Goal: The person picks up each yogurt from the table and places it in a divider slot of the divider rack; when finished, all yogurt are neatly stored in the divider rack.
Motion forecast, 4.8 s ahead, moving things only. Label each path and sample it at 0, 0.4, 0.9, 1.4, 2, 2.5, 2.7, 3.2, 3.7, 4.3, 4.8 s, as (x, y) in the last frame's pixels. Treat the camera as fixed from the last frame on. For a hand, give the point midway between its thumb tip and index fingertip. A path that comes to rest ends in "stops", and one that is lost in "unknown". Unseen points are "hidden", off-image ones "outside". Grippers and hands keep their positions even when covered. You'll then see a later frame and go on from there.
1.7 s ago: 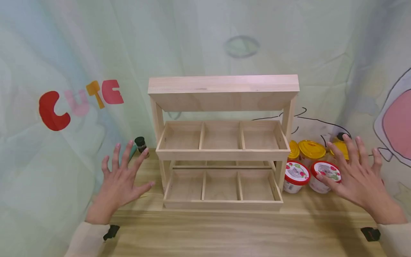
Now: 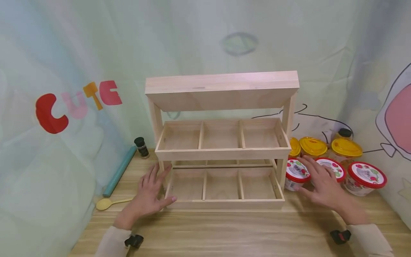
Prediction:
red-lidded yogurt cup: (295, 173) (295, 173) (297, 173) (303, 170) (307, 173) (292, 179) (285, 178) (271, 179) (255, 177) (235, 177) (221, 177)
right hand: (285, 172) (283, 175) (287, 176) (295, 173) (297, 177) (281, 181) (274, 181) (262, 182) (248, 181) (230, 180) (215, 181)

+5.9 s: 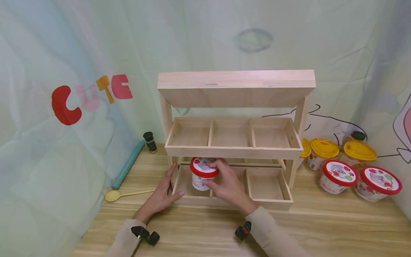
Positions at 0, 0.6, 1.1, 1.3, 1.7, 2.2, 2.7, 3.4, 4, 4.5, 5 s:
red-lidded yogurt cup: (204, 172) (192, 177) stops
right hand: (198, 174) (188, 183) (195, 182) (210, 183) (242, 183) (272, 181) (285, 180) (317, 170) (319, 168) (318, 173) (323, 171)

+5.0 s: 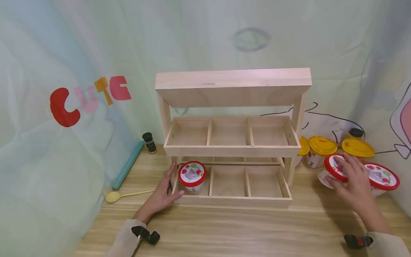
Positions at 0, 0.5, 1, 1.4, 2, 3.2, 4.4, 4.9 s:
red-lidded yogurt cup: (336, 171) (332, 173) (317, 178) (299, 180) (279, 179) (242, 173) (229, 176) (229, 176)
right hand: (322, 169) (317, 171) (301, 177) (284, 181) (265, 178) (229, 171) (227, 178) (251, 177)

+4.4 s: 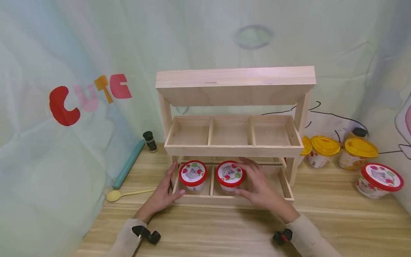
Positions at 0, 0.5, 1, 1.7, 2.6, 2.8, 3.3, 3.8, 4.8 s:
red-lidded yogurt cup: (379, 181) (379, 181) (379, 181) (379, 181) (379, 181) (377, 179) (375, 179) (375, 179) (352, 179)
right hand: (228, 178) (252, 177) (281, 175) (319, 167) (359, 162) (360, 164) (358, 171) (359, 174) (335, 173)

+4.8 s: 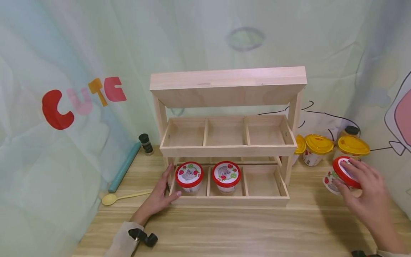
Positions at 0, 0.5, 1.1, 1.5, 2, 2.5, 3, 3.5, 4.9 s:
red-lidded yogurt cup: (345, 176) (310, 183) (343, 203) (336, 197) (305, 190) (275, 184) (263, 177) stops
right hand: (329, 171) (302, 174) (325, 176) (321, 181) (289, 181) (261, 176) (249, 177) (248, 191) (291, 151)

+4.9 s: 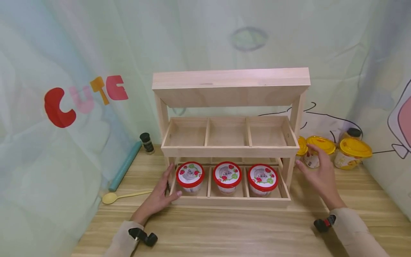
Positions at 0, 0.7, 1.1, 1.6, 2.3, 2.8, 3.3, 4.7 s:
yellow-lidded yogurt cup: (301, 149) (301, 149) hidden hidden (306, 139) (316, 136) (320, 131) (247, 124)
right hand: (292, 152) (284, 141) (281, 141) (281, 143) (291, 133) (304, 127) (308, 120) (234, 114)

